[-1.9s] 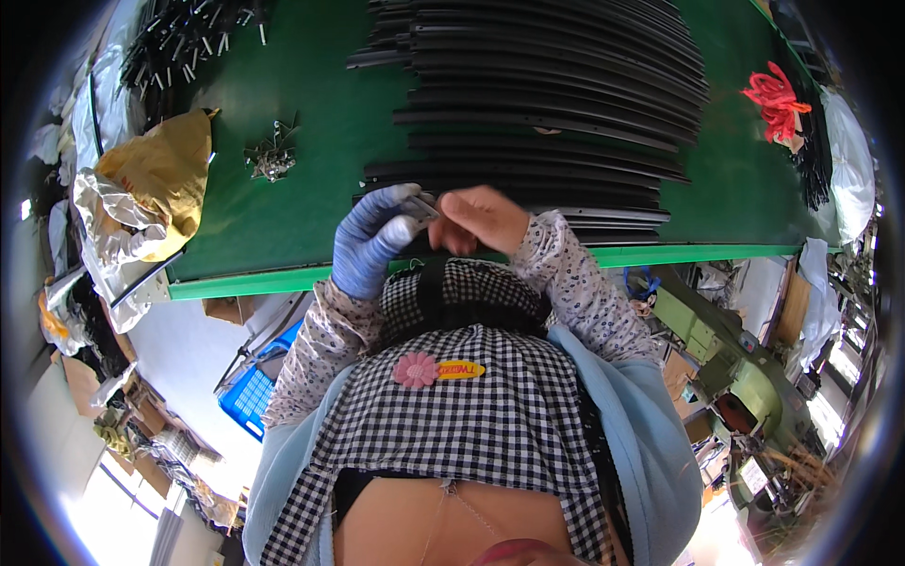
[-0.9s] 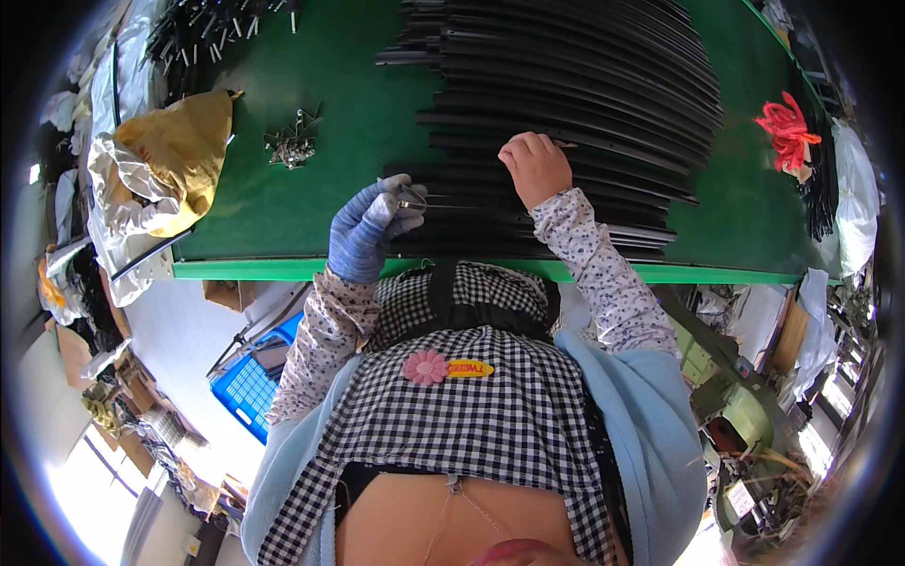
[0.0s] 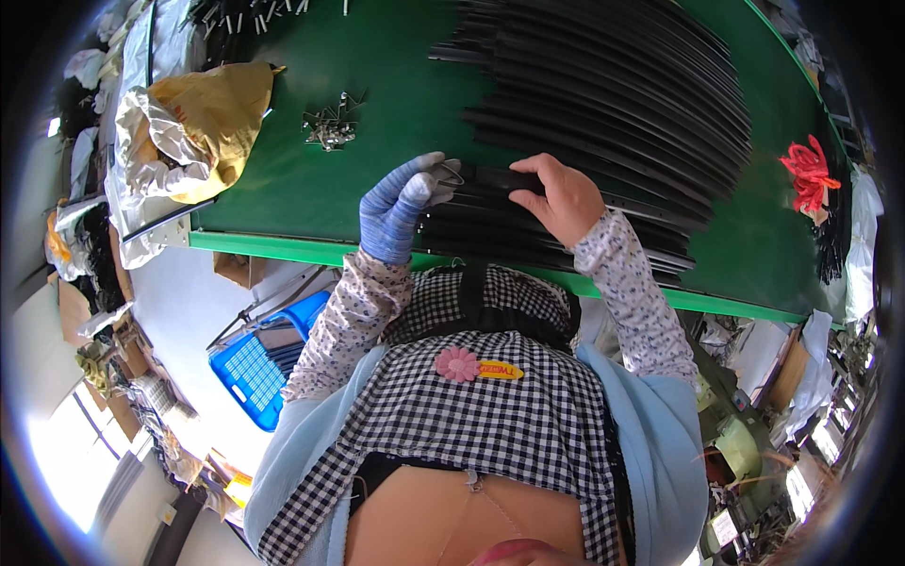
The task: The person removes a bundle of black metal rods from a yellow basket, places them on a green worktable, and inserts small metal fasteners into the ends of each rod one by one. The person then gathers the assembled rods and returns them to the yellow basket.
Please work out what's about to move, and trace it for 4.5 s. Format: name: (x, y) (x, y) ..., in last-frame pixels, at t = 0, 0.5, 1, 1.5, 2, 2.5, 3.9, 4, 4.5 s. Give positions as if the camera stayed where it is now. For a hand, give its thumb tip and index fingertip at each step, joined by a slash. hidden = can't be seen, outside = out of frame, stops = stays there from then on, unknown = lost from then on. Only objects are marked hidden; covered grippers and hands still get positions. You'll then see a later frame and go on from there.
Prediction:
black metal rod: (580, 194) (578, 205) (567, 226) (558, 216) (555, 214) (564, 213) (561, 202) (561, 202) hidden
small metal spring clip: (450, 174) (444, 206) hidden hidden hidden hidden hidden hidden hidden
small metal spring clip: hidden hidden hidden hidden hidden hidden (337, 139) (328, 147) (428, 182)
left hand: (424, 178)/(434, 156) (421, 222)/(430, 169) (422, 234)/(478, 209) (413, 215)/(458, 193) (412, 214)/(457, 197) (215, 183)/(230, 135) (336, 133)/(327, 134) (320, 134)/(328, 137) (416, 189)/(413, 171)
right hand: (512, 197)/(523, 168) (490, 221)/(504, 184) (490, 255)/(496, 207) (474, 239)/(486, 196) (469, 236)/(481, 198) (484, 207)/(493, 171) (457, 193)/(463, 173) (460, 187)/(462, 171) (437, 174)/(431, 209)

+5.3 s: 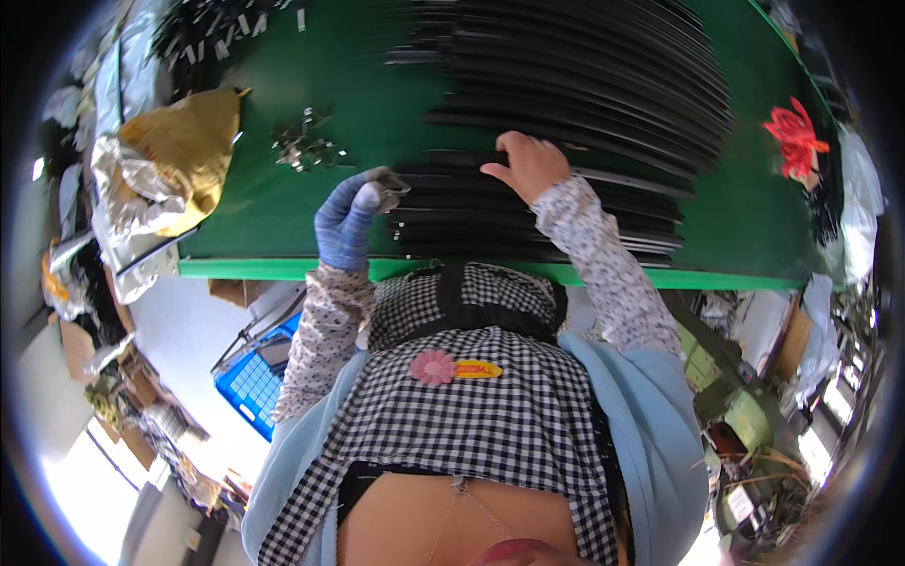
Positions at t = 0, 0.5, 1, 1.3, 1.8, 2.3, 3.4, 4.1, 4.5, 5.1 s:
black metal rod: (563, 170) (531, 181) (522, 208) (523, 199) (524, 195) (537, 185) hidden hidden hidden hidden
black metal rod: hidden hidden hidden hidden hidden hidden (559, 157) (554, 163) (535, 197) (530, 200)
small metal spring clip: (397, 188) (358, 193) (373, 235) hidden hidden hidden hidden hidden hidden hidden
small metal spring clip: hidden hidden (333, 176) (333, 176) (333, 176) (346, 167) (426, 139) (412, 159) (376, 212) (412, 215)
left hand: (371, 189)/(379, 172) (334, 205)/(337, 177) (349, 245)/(408, 203) (349, 205)/(421, 174) (363, 208)/(414, 172) (348, 180)/(332, 162) (416, 135)/(412, 122) (399, 166)/(411, 139) (340, 215)/(428, 167) (377, 197)/(437, 165)
right hand: (485, 168)/(506, 147) (464, 202)/(481, 166) (468, 240)/(478, 195) (467, 226)/(478, 184) (461, 217)/(475, 182) (463, 156)/(477, 139) (483, 152)/(482, 158) (485, 147)/(521, 169) (456, 190)/(496, 202) unknown

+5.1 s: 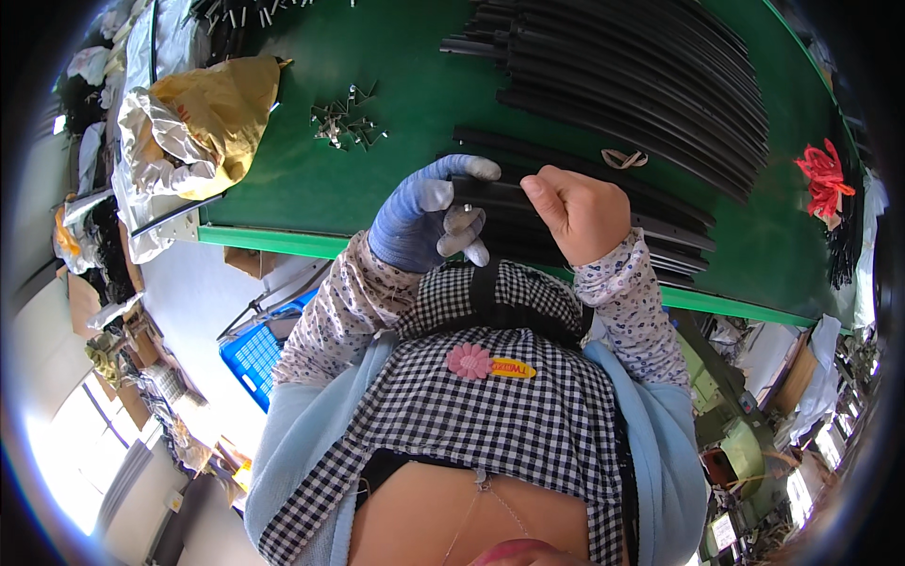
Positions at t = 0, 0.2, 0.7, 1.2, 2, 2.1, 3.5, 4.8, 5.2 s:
black metal rod: (583, 209) (585, 205) (574, 228) (578, 182) (583, 173) (583, 173) hidden hidden hidden
black metal rod: hidden hidden hidden hidden (627, 138) (627, 138) (623, 157) (550, 249) (551, 250)
small metal spring clip: (467, 208) (471, 203) (486, 245) hidden hidden hidden hidden hidden hidden
small metal spring clip: hidden hidden hidden hidden (373, 127) (374, 127) (513, 154) (416, 205) (437, 235)
left hand: (429, 185)/(492, 160) (438, 179)/(493, 159) (477, 264)/(473, 244) (521, 334)/(529, 301) (389, 149)/(389, 132) (393, 150)/(394, 134) (500, 156)/(507, 132) (384, 191)/(491, 161) (412, 166)/(493, 180)

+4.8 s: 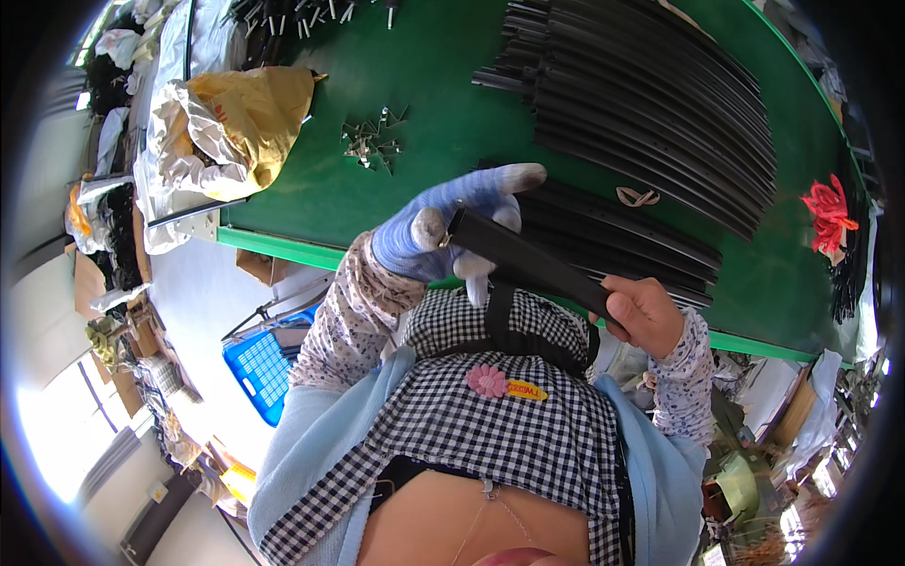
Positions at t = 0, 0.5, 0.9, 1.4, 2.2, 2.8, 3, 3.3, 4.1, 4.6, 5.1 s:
black metal rod: (566, 280) (566, 281) (556, 292) (567, 321) (598, 235) hidden hidden hidden hidden hidden hidden
black metal rod: hidden hidden hidden hidden hidden hidden hidden (660, 186) (638, 211) (624, 272) (609, 268)
small metal spring clip: (448, 231) (463, 260) (474, 281) (484, 301) hidden hidden hidden hidden hidden hidden hidden
small metal spring clip: hidden hidden hidden hidden (371, 150) (505, 236) (516, 238) (527, 169) (526, 168) (477, 253) (495, 266)
left hand: (421, 215)/(519, 196) (445, 194)/(517, 212) (449, 233)/(506, 232) (470, 325)/(460, 291) (388, 166)/(374, 149) (491, 223)/(509, 212) (503, 226)/(520, 220) (520, 161)/(522, 154) (512, 175)/(516, 150) (459, 274)/(519, 230) (473, 252)/(525, 234)
right hand: (608, 295)/(600, 321) (600, 286)/(581, 315) (593, 297)/(574, 317) (596, 312)/(580, 359) (575, 240)/(580, 216) (508, 252)/(518, 241) (519, 255)/(530, 247) (575, 200)/(585, 182) (569, 200)/(593, 180) (532, 279)/(561, 247) (534, 274)/(559, 242)

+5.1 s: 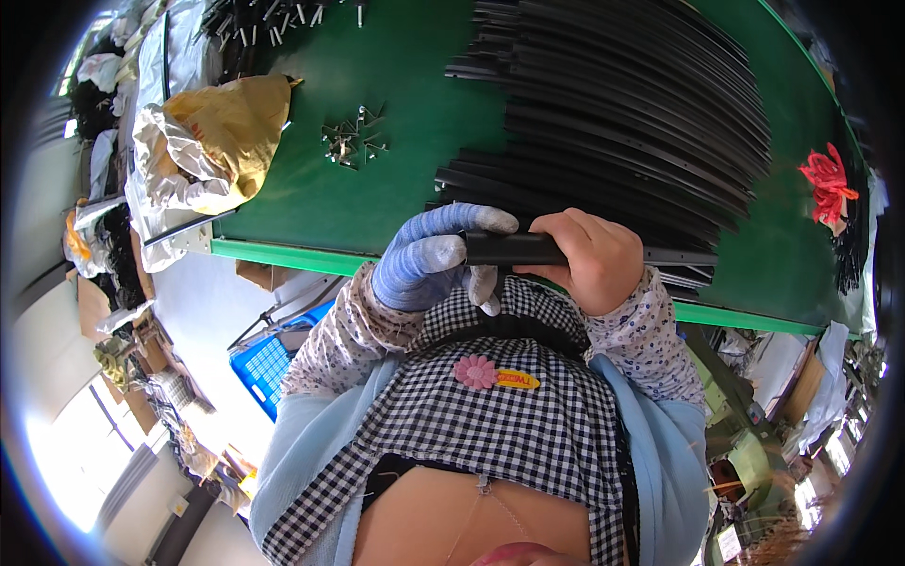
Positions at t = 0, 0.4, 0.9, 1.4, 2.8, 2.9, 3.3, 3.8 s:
black metal rod: (591, 252) (593, 249) (603, 253) (587, 271) hidden hidden hidden hidden
small metal spring clip: (476, 258) (489, 263) (489, 263) (480, 298) hidden hidden hidden hidden
small metal spring clip: hidden hidden hidden hidden (506, 226) (509, 225) (518, 236) (468, 156)
left hand: (447, 247)/(504, 223) (459, 260)/(468, 220) (463, 278)/(466, 244) (474, 314)/(460, 297) (491, 213)/(503, 217) (495, 212)/(505, 215) (521, 258)/(514, 206) (463, 147)/(460, 139)
right hand: (519, 262)/(541, 228) (523, 263)/(545, 228) (523, 265)/(546, 232) (518, 302)/(531, 261) (506, 231)/(517, 225) (511, 226)/(515, 218) (517, 222)/(509, 225) (589, 168)/(600, 169)

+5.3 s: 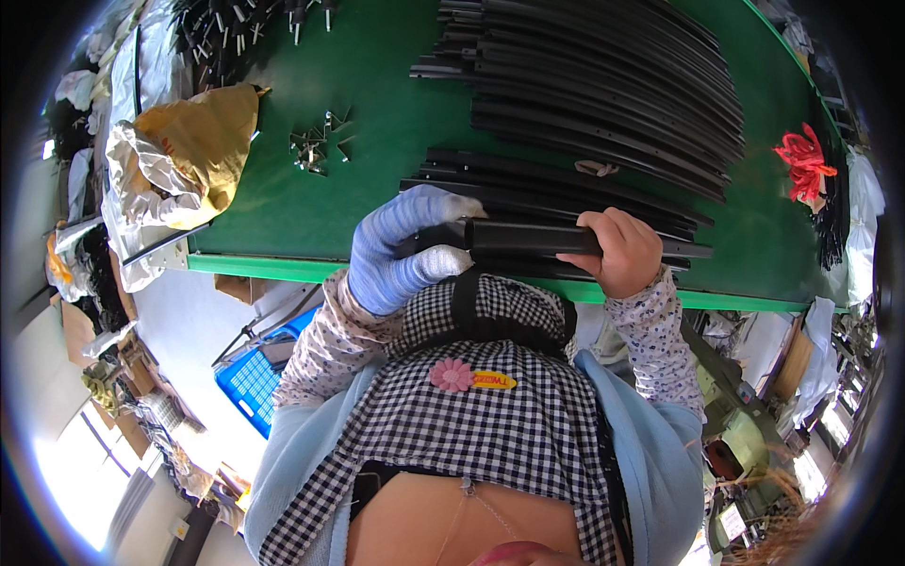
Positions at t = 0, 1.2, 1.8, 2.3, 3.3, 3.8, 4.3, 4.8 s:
black metal rod: (587, 242) (581, 236) (554, 215) hidden hidden hidden hidden hidden
black metal rod: hidden hidden hidden hidden (541, 224) (558, 261) (563, 261) (556, 240)
left hand: (456, 270)/(467, 194) (407, 229)/(437, 183) (344, 172)/(329, 147) (352, 171)/(337, 139) (371, 219)/(390, 212) (392, 281)/(438, 260) (423, 299)/(450, 264) (367, 297)/(376, 235)
right hand: (552, 257)/(584, 221) (538, 252)/(569, 217) (501, 222)/(489, 195) (555, 155)/(557, 141) (479, 219)/(487, 197) (512, 269)/(506, 258) (520, 271)/(516, 247) (492, 241)/(499, 214)

